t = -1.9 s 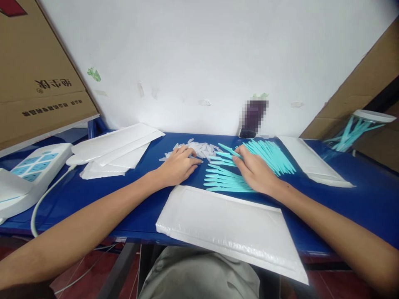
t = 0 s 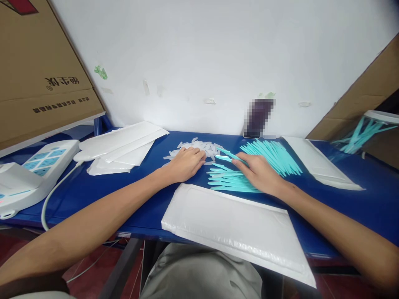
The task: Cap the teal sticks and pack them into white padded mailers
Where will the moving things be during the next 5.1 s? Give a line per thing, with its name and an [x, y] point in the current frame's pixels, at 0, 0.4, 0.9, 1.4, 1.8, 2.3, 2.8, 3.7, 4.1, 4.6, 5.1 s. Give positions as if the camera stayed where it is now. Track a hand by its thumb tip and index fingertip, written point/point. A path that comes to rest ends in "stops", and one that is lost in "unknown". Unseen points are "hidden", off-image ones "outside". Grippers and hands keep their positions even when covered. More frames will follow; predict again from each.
white padded mailer: [236, 227] [236, 227] [236, 227] [236, 227] [236, 227] [236, 227] [236, 227] [236, 227] [236, 227] [233, 219] [227, 205]
clear plastic cap: [208, 164] [209, 163] [205, 166] [208, 156] [207, 155] [216, 162] hidden hidden hidden hidden hidden
left hand: [204, 160]/[202, 163] [209, 163]/[209, 161] [202, 165]/[200, 167] [209, 157]/[203, 166] [208, 156]/[199, 167] [219, 163]/[206, 173] [201, 143]/[206, 143] [220, 164]/[224, 162] [214, 165]/[219, 149] [220, 214]/[202, 197] [215, 198]/[214, 179]
right hand: [233, 160]/[235, 168] [234, 158]/[243, 167] [234, 160]/[243, 168] [235, 160]/[244, 166] [235, 160]/[243, 167] [231, 167]/[236, 172] [235, 159]/[245, 167] [230, 166]/[227, 170] [237, 156]/[238, 163] [236, 162]/[237, 165] [235, 164]/[237, 168]

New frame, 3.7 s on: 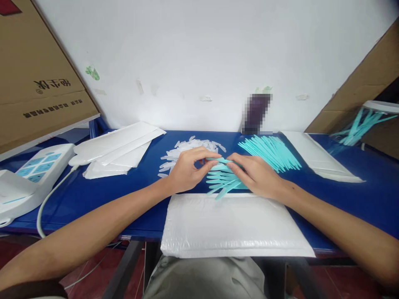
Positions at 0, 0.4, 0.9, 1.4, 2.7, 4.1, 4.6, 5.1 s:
white padded mailer: [233, 224] [233, 224] [232, 218] [226, 203] [224, 214] stops
small bunch of teal sticks: [227, 162] [231, 152] [232, 158] [231, 159] [229, 163] [225, 159] stops
left hand: [218, 163]/[221, 160] [211, 164]/[216, 147] [219, 213]/[201, 197] [214, 197]/[213, 178] [215, 186]/[220, 168] [202, 153]/[203, 153] [220, 150]/[224, 148] [214, 145]/[218, 147]
right hand: [228, 164]/[226, 168] [235, 154]/[236, 160] [234, 160]/[235, 162] [233, 162]/[236, 166] [229, 174]/[226, 165] [249, 126]/[259, 131] [256, 129]/[261, 134] [237, 167]/[242, 172]

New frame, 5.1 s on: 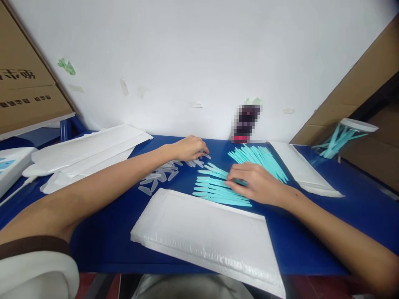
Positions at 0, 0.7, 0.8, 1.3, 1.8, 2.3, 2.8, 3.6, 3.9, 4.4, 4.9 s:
large bunch of teal sticks: [220, 192] [220, 191] [220, 192] [217, 190] [214, 190] [211, 188] [207, 176] [209, 177] stops
clear plastic cap: hidden [209, 142] [205, 149] [190, 190] [190, 180] [188, 174] [183, 172] [187, 165] [184, 160] [187, 167] [197, 169]
left hand: [204, 154]/[208, 157] [206, 143]/[207, 144] [202, 150]/[203, 151] [187, 193]/[186, 196] [188, 184]/[186, 185] [185, 179]/[184, 178] [183, 174]/[184, 173] [185, 170]/[187, 164] [183, 167]/[184, 160] [184, 170]/[187, 167] [191, 178]/[195, 172]
right hand: [227, 182]/[231, 186] [223, 202]/[216, 186] [223, 202]/[216, 187] [220, 198]/[211, 180] [220, 195]/[214, 190] [219, 193]/[215, 195] [215, 183]/[209, 183] [210, 180]/[218, 192] [209, 182]/[221, 195] [208, 182]/[220, 195] [205, 184]/[213, 193]

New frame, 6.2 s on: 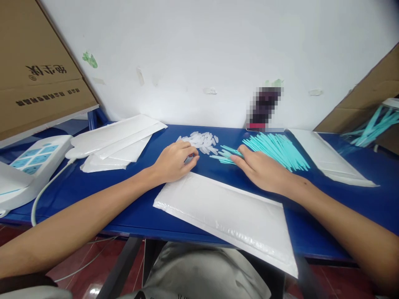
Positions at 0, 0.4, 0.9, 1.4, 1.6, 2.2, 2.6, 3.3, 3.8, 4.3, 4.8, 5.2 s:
large bunch of teal sticks: [232, 155] [229, 160] [231, 158] [234, 158] [233, 157] [231, 158] [227, 163] [225, 161] [225, 161] [225, 164] [227, 158] [228, 158]
left hand: [197, 157]/[196, 159] [194, 162]/[190, 157] [192, 159]/[192, 161] [194, 158]/[194, 160] [195, 158]/[194, 160] [197, 156]/[200, 152] [203, 158]/[201, 156] [202, 160]/[208, 158] [207, 162]/[210, 161] [212, 166]/[213, 166] [196, 156]/[201, 152] [187, 158]/[187, 159]
right hand: [231, 157]/[241, 163] [231, 161]/[235, 161] [235, 159]/[237, 162] [237, 159]/[242, 162] [237, 159]/[243, 164] [235, 163]/[237, 164] [229, 169]/[228, 167] [231, 168]/[228, 165] [230, 168]/[227, 164] [232, 172]/[227, 165] [233, 166]/[230, 162] [236, 166]/[231, 160]

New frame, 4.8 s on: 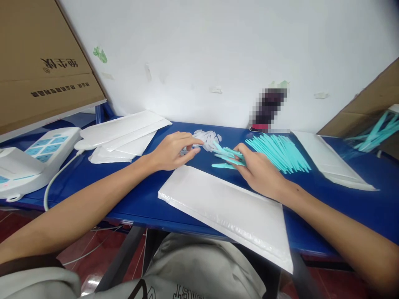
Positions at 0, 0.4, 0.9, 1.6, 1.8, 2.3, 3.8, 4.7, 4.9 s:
left hand: [200, 153]/[205, 149] [190, 155]/[190, 156] [198, 151]/[198, 150] [215, 161]/[221, 159] [212, 160]/[223, 155] [211, 162]/[217, 163] [187, 160]/[185, 159] [209, 148]/[205, 146] [209, 147]/[204, 146]
right hand: [236, 164]/[233, 160] [238, 164]/[233, 159] [238, 165]/[234, 161] [235, 167]/[233, 163] [235, 167]/[234, 164] [234, 167]/[235, 165] [234, 161]/[238, 164] [234, 153]/[243, 160] [234, 157]/[237, 159]

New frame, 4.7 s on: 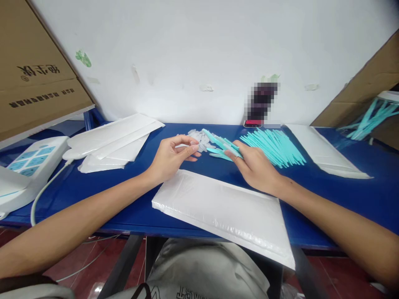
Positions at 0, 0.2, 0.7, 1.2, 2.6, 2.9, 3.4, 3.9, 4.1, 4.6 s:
large bunch of teal sticks: [226, 149] [225, 148] [223, 151] [221, 155] stops
left hand: [202, 148]/[198, 147] [202, 148]/[197, 147] [201, 148]/[198, 149] [212, 161]/[207, 160] [185, 153]/[189, 150] [184, 152]/[188, 154] [187, 154]/[188, 156] [186, 149]/[188, 150] [184, 141]/[188, 142] [187, 141]/[197, 139]
right hand: [228, 152]/[238, 158] [228, 155]/[231, 157] [228, 159]/[231, 158] [225, 163]/[226, 161] [228, 157]/[230, 157] stops

